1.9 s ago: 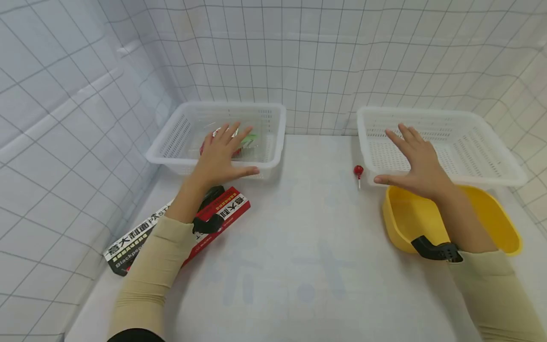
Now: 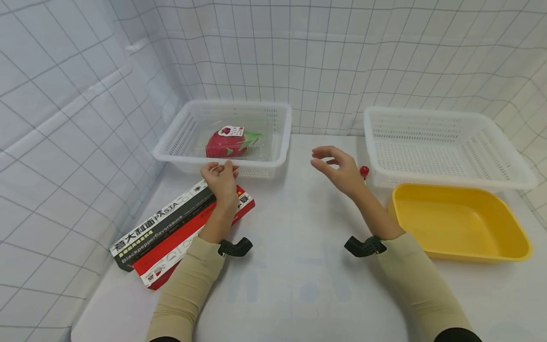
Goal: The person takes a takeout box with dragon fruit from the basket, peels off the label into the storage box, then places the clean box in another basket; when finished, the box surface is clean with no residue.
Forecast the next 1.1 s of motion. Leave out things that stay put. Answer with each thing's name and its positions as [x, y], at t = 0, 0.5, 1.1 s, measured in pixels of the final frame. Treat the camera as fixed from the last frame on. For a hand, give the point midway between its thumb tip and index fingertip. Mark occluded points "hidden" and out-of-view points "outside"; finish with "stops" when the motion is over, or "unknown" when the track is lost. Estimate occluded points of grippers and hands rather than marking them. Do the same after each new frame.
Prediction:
right hand: [303, 157] [279, 140] [258, 124]

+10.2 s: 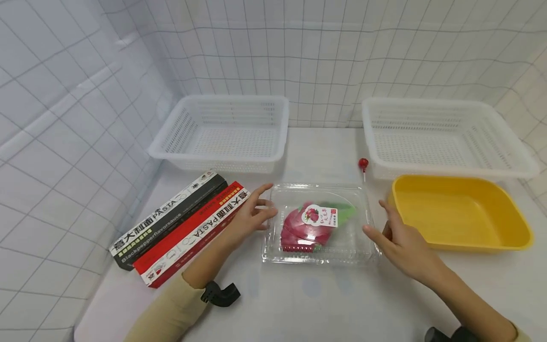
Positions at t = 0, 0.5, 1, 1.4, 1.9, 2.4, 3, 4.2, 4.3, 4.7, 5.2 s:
white and red fruit label: [320, 216] [320, 216] [319, 215] [318, 215] [317, 216] [316, 215] [318, 215] [322, 210] [323, 209] [326, 207] [347, 203]
left hand: [265, 196] [268, 211] stops
right hand: [362, 213] [332, 213] [328, 215] [328, 214] [326, 215] [323, 215] [324, 211] [330, 205] [331, 204] [334, 202] [356, 197]

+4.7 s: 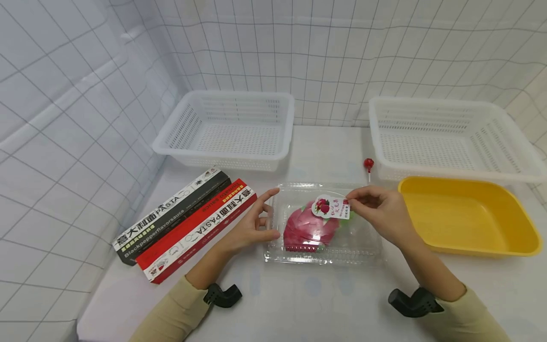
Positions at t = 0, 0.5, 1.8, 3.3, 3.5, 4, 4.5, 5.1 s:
white and red fruit label: [331, 207] [352, 203] [413, 206] [420, 225] stops
right hand: [339, 202] [362, 198] [423, 199] [418, 216] [418, 216] [421, 211] [446, 191] [486, 168]

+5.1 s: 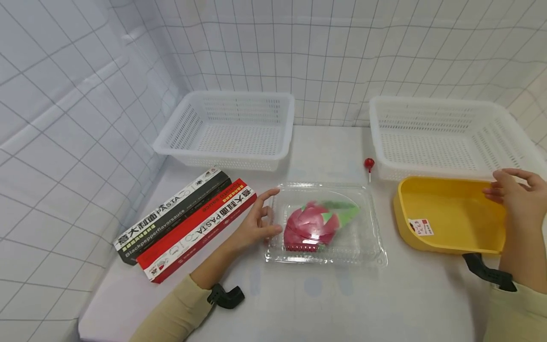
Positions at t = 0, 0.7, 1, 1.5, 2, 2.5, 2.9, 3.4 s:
clear takeout box with dragon fruit: [325, 222] [319, 225] [317, 223] [328, 209] [339, 192] [355, 168] [377, 151] [403, 132]
left hand: [272, 207] [268, 207] [267, 204] [271, 190] [277, 171] [293, 145] [312, 128] [335, 108]

